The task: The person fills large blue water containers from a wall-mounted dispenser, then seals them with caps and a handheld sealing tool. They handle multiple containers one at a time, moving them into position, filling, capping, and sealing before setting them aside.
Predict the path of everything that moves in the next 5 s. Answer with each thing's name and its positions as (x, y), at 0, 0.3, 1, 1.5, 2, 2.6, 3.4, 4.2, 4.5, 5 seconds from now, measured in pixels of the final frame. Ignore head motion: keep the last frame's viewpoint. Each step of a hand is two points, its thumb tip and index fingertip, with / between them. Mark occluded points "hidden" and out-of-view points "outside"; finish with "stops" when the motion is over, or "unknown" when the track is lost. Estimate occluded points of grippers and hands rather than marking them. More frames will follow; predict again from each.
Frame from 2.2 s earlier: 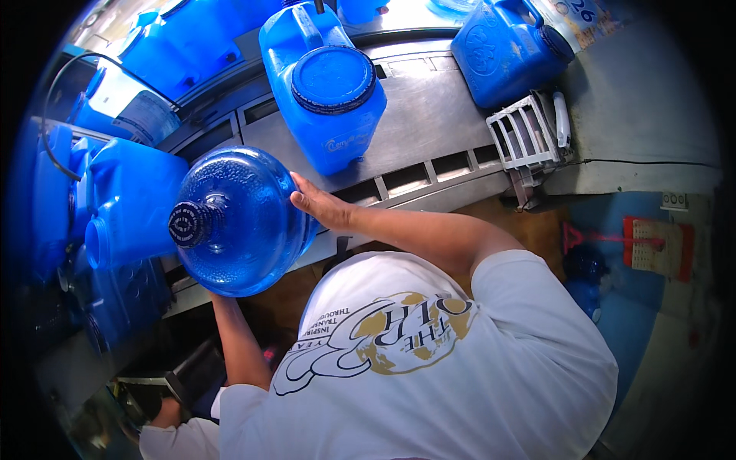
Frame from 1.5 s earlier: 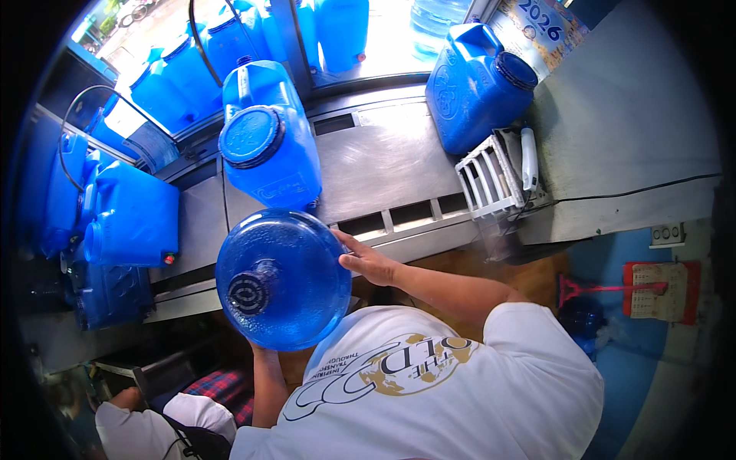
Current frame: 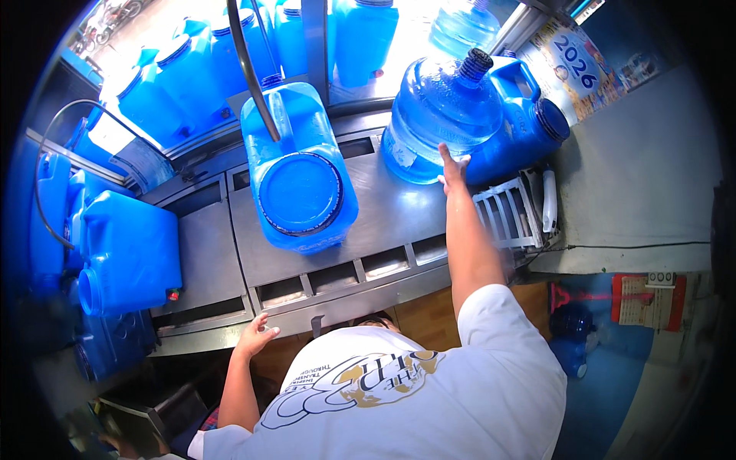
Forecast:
blue jerrycan with dark-rimmed lid: (297, 167) (297, 167) (297, 167) (301, 173) (289, 186) (232, 212) (147, 205) (113, 201) stops
blue jerrycan with open mouth: (127, 253) (127, 253) (127, 253) (128, 253) (129, 252) (122, 280) (119, 308) (122, 306) (139, 307) (139, 311)
left hand: (278, 332)/(265, 315) (284, 336)/(266, 322) (131, 322)/(111, 333) (115, 307)/(95, 304) (113, 295)/(90, 298) (118, 318)/(98, 329) (124, 360)/(110, 369) (124, 365)/(105, 359) (135, 380)/(108, 355) (137, 384)/(109, 356)
right hand: (440, 145)/(468, 156) (436, 132)/(452, 138) (292, 124)/(301, 103) (282, 107)/(310, 93) (267, 139)/(280, 108) (189, 201)/(190, 176) (98, 184)/(109, 176) (84, 228)/(78, 194) (104, 233)/(85, 213) (95, 240)/(83, 211)

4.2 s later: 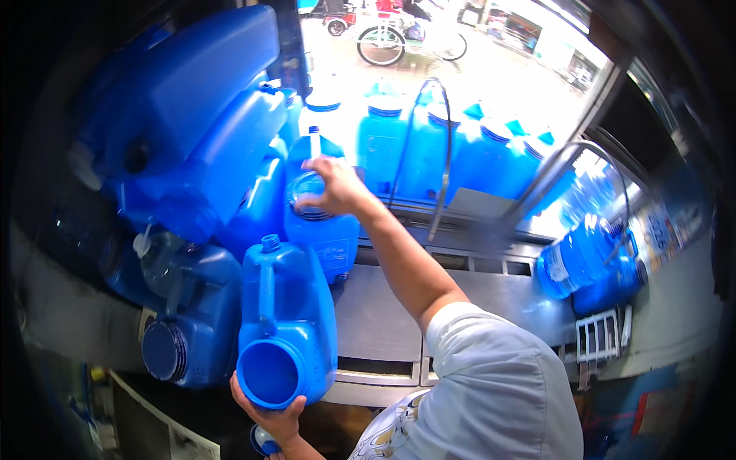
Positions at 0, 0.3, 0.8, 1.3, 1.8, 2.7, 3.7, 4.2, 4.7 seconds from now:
blue jerrycan with open mouth: (287, 322) (319, 336) (327, 344) (372, 332) (472, 305) (520, 290) (532, 296) stops
small blue screw cap: hidden hidden hidden hidden (415, 428) (411, 349) (453, 276) (544, 221) (533, 230)
left hand: (305, 402)/(236, 375) (313, 423)/(248, 374) (324, 430)/(258, 378) (381, 411)/(313, 376) (491, 355)/(449, 335) (432, 366)/(417, 344) (458, 278)/(447, 272) (547, 227)/(535, 216) (537, 227)/(530, 222)
right hand: (298, 207)/(304, 165) (317, 232)/(307, 193) (297, 230)/(296, 187) (419, 323)/(421, 304) (492, 347)/(487, 323) (577, 303)/(572, 284) (578, 318)/(575, 308) stops

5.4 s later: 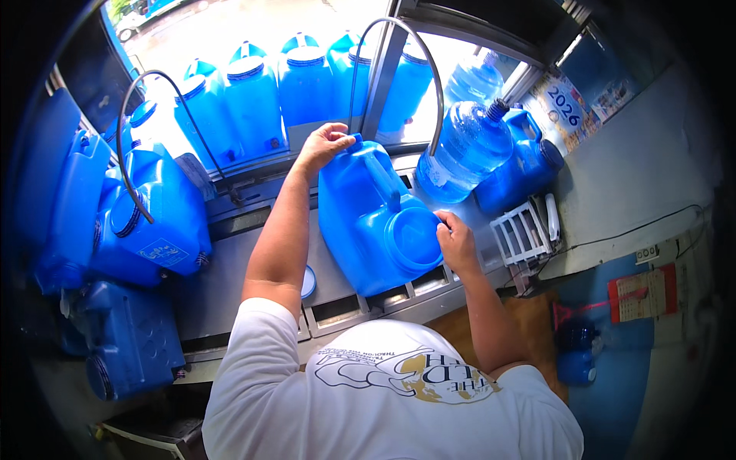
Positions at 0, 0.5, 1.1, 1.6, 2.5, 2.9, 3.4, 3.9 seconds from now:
blue jerrycan with open mouth: (374, 216) (381, 216) (391, 194) (385, 180) (389, 197) (384, 200) (391, 204) (372, 205)
left hand: (354, 140)/(345, 129) (359, 175)/(322, 139) (408, 282)/(370, 212) (414, 273)/(375, 207) (403, 265)/(364, 204) (395, 261)/(353, 201) (400, 251)/(343, 217) (373, 242)/(323, 221)
right hand: (441, 225)/(436, 214) (453, 222)/(438, 219) (391, 186)/(386, 196) (376, 156)/(369, 168) (449, 310)/(448, 314) (451, 346)/(454, 349) (473, 337)/(475, 339) (492, 312)/(493, 312)

